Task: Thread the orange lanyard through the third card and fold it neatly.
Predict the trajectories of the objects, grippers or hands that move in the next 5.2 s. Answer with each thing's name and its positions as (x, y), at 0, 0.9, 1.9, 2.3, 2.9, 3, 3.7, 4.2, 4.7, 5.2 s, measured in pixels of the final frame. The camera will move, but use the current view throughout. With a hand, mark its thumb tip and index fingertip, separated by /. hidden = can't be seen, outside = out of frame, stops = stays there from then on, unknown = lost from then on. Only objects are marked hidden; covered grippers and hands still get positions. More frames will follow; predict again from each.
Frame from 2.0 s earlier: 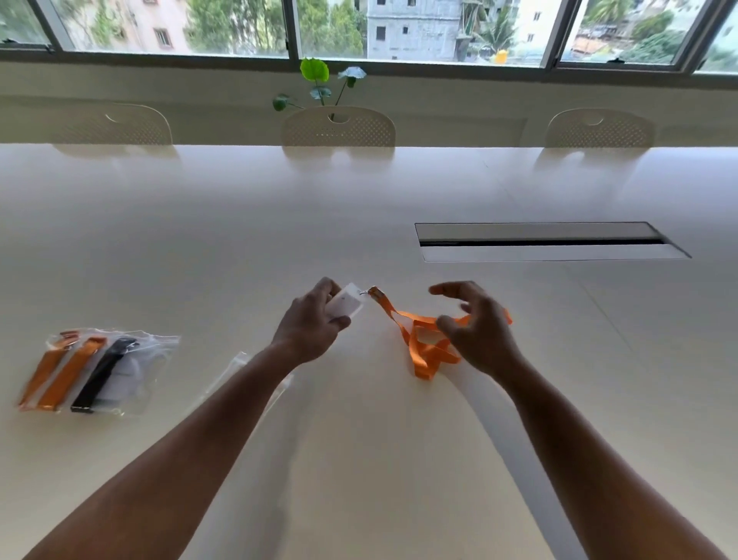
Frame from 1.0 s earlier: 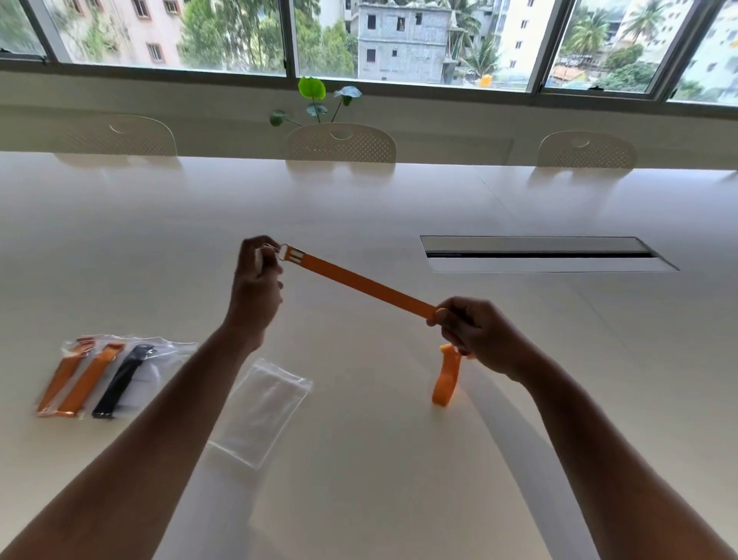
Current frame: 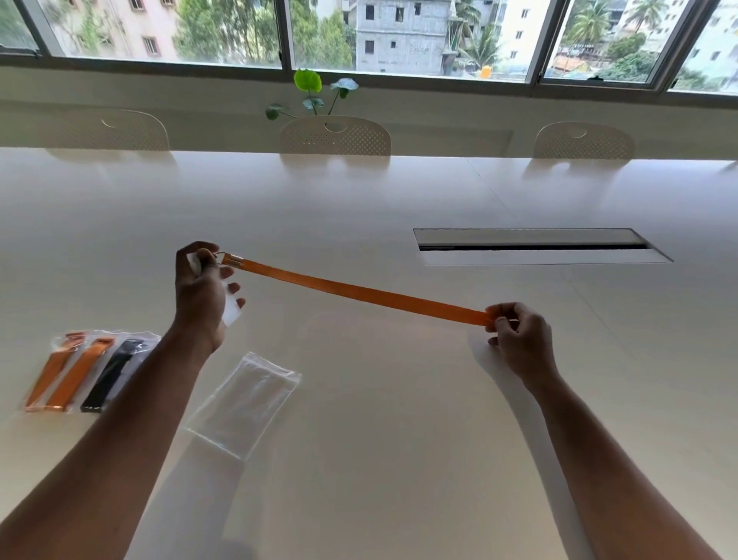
ID card holder with orange lanyard: (228, 300) (227, 327) (232, 315) (288, 293) (327, 309) (329, 311) (332, 317) (341, 298) (313, 289) (325, 291)
left hand: (210, 254)/(220, 247) (211, 284)/(223, 273) (212, 263)/(226, 268) (261, 240)/(291, 251) (310, 250)/(345, 262) (305, 255)/(344, 261) (336, 272)/(337, 286) (327, 284)/(327, 268) (288, 259)/(277, 250) (301, 260)/(295, 254)
right hand: (503, 318)/(488, 313) (510, 296)/(511, 294) (506, 290)/(505, 295) (429, 294)/(430, 296) (333, 279)/(333, 297) (332, 280)/(335, 299) (340, 297)/(334, 314) (335, 305)/(328, 334) (347, 337)/(335, 349) (334, 325)/(324, 338)

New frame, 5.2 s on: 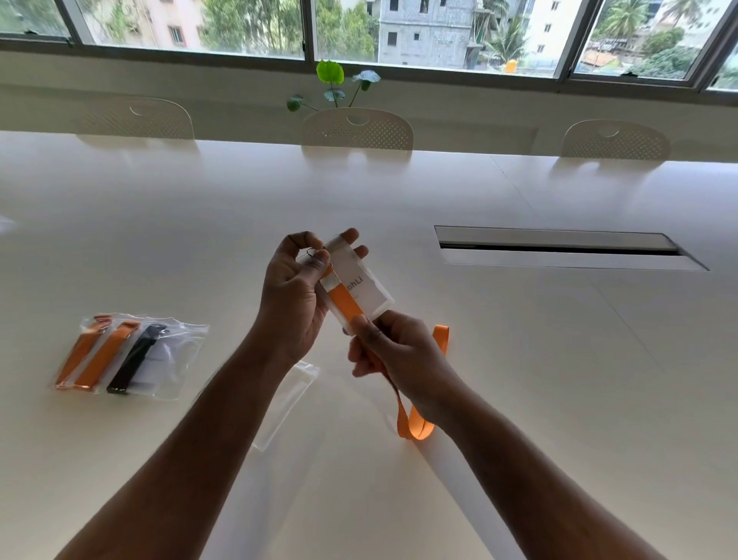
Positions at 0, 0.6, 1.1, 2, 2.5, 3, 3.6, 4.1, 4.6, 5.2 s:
ID card holder with orange lanyard: (349, 286) (374, 298) (369, 297) (350, 296) (386, 311) (377, 295) (367, 284) (343, 289) (354, 295) (376, 315)
left hand: (326, 253)/(321, 247) (361, 290)/(381, 281) (350, 273)/(401, 271) (294, 264)/(356, 260) (374, 306)/(394, 284) (367, 284)/(393, 284) (365, 271)/(376, 267) (330, 265)/(347, 254) (344, 280)/(354, 266) (371, 315)/(388, 301)
right hand: (357, 321)/(346, 333) (377, 306)/(366, 331) (378, 304)/(366, 325) (374, 334)/(365, 361) (399, 313)/(391, 346) (389, 306)/(375, 331) (366, 321)/(358, 357) (364, 336)/(348, 349) (362, 337)/(359, 355) (383, 319)/(373, 342)

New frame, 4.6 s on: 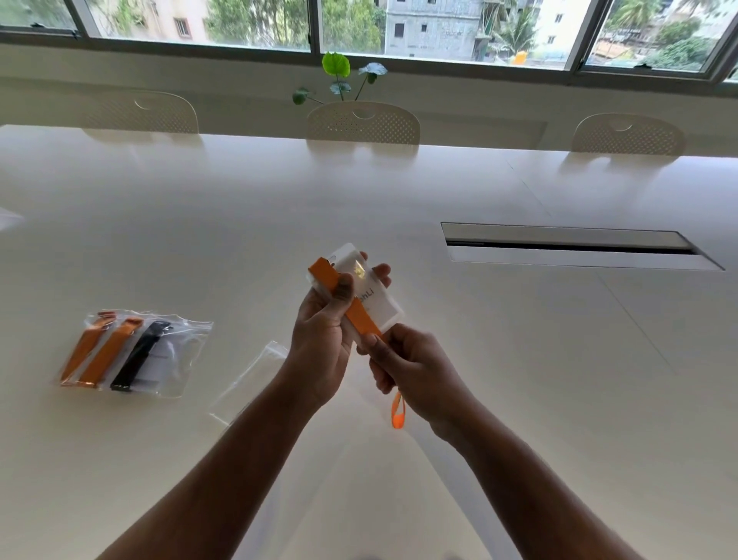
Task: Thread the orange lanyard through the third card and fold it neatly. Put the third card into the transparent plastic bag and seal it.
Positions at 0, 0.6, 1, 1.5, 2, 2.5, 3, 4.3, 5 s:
ID card holder with orange lanyard: (359, 294) (381, 318) (365, 319) (357, 319) (348, 323) (371, 337) (412, 369) (359, 388) (359, 388)
small clear zip bag: (253, 381) (253, 381) (253, 381) (253, 381) (253, 381) (253, 381) (253, 381) (270, 393) (173, 379)
left hand: (348, 279)/(359, 264) (376, 317)/(393, 301) (336, 285)/(367, 265) (343, 273)/(346, 271) (351, 302)/(334, 276) (350, 301)/(357, 309) (406, 382)/(418, 341) (297, 378)/(284, 339) (239, 368)/(252, 344)
right hand: (367, 337)/(363, 356) (388, 320)/(378, 344) (383, 333)/(366, 353) (368, 344)/(363, 383) (377, 353)/(375, 343) (387, 347)/(389, 333) (417, 356)/(423, 348) (359, 341)/(351, 336) (291, 346)/(297, 346)

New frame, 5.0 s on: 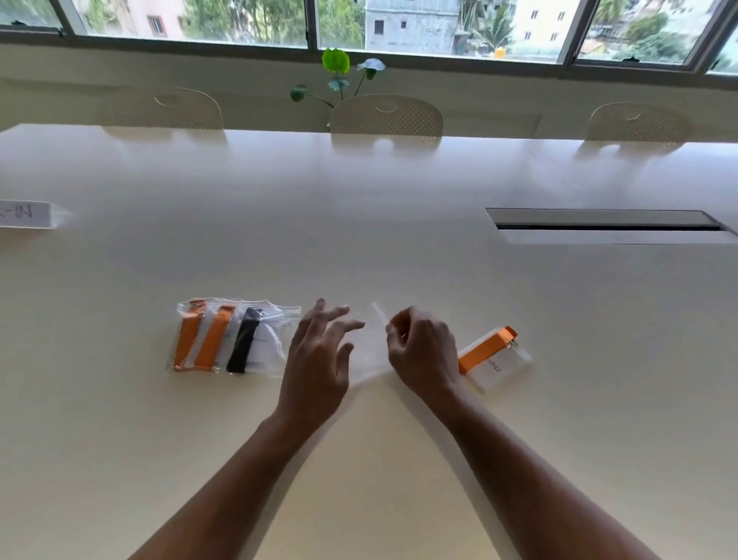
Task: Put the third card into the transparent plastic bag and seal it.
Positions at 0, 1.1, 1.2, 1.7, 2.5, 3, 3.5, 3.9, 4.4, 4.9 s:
ID card holder with orange lanyard: (494, 358) (494, 358) (494, 358) (494, 358) (494, 358) (494, 358) (494, 358) (494, 358) (494, 358) (521, 348)
small clear zip bag: (367, 341) (352, 309) (357, 308) (357, 306) (363, 304) (381, 309) (382, 320) (409, 342) (410, 354) (384, 366)
left hand: (348, 345)/(358, 322) (365, 328)/(363, 325) (360, 330)/(350, 320) (356, 325)/(352, 323) (318, 305)/(316, 294) (327, 308)/(339, 305) (340, 325)/(340, 305) (435, 384)/(434, 295) (451, 385)/(422, 301) (529, 372)/(499, 321)
right hand: (391, 324)/(395, 324) (380, 328)/(384, 321) (391, 322)/(394, 317) (386, 330)/(371, 321) (370, 326)/(384, 284) (390, 340)/(404, 284) (395, 352)/(403, 302) (404, 365)/(408, 313) (510, 318)/(510, 318) (512, 327)/(514, 331)

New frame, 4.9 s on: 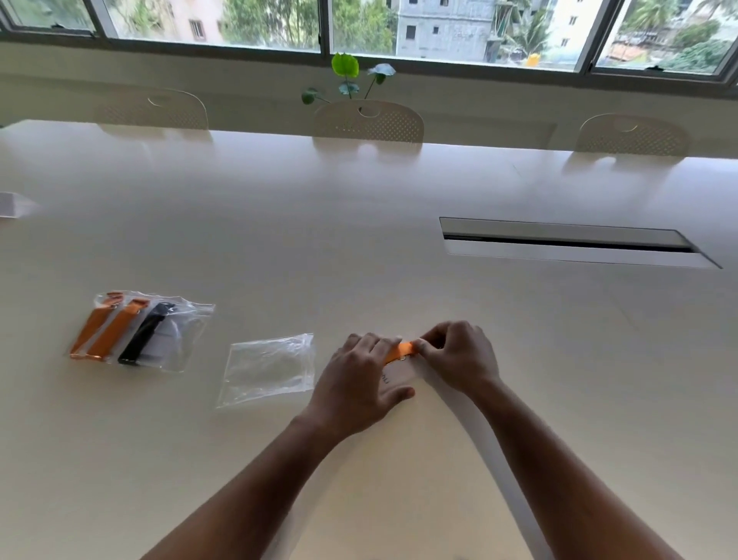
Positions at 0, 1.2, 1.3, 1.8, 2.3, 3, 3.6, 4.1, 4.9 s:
ID card holder with orange lanyard: (399, 361) (426, 356) (429, 354) (436, 363) (375, 353) (309, 357) (260, 340) (252, 342) (251, 373)
small clear zip bag: (269, 368) (269, 368) (269, 368) (269, 368) (292, 363) (306, 363) (270, 342) (265, 348) (262, 383)
left hand: (414, 387)/(397, 332) (431, 380)/(425, 338) (435, 379)/(430, 335) (438, 386)/(443, 333) (316, 404)/(306, 310) (329, 400)/(329, 312) (234, 325)/(248, 320) (243, 348)/(263, 334) (277, 355)/(282, 351)
right hand: (415, 339)/(420, 343) (443, 333)/(440, 336) (449, 336)/(442, 334) (450, 343)/(439, 337) (409, 345)/(431, 329) (337, 343)/(368, 329) (303, 334)/(342, 321) (300, 334)/(326, 318) (285, 348)/(289, 337)

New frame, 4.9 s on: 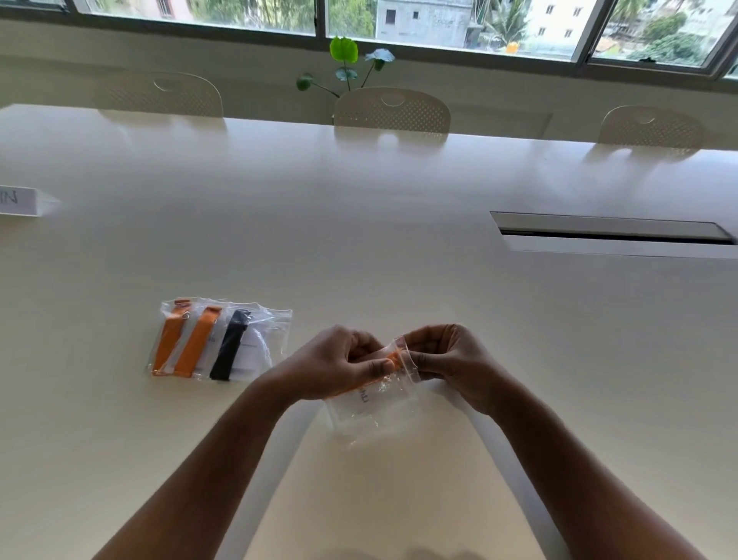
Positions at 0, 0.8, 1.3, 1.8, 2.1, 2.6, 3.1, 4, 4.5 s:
ID card holder with orange lanyard: (371, 387) (371, 406) (367, 392) (370, 391) (376, 391) (379, 395) (386, 397) (401, 396) (391, 390)
small clear zip bag: (374, 395) (381, 412) (372, 394) (379, 392) (385, 390) (390, 395) (396, 397) (410, 398) (398, 394)
left hand: (396, 366)/(390, 360) (390, 359)/(388, 361) (371, 340)/(369, 347) (372, 341)/(370, 343) (373, 339)/(372, 342) (378, 344)/(376, 349) (384, 348)/(384, 351) (378, 347)/(380, 352) (370, 341)/(374, 349)
right hand: (403, 357)/(395, 345) (402, 359)/(417, 335) (422, 336)/(413, 348) (420, 346)/(419, 363) (423, 344)/(420, 359) (418, 349)/(418, 366) (419, 350)/(418, 367) (424, 349)/(419, 355) (427, 348)/(425, 361)

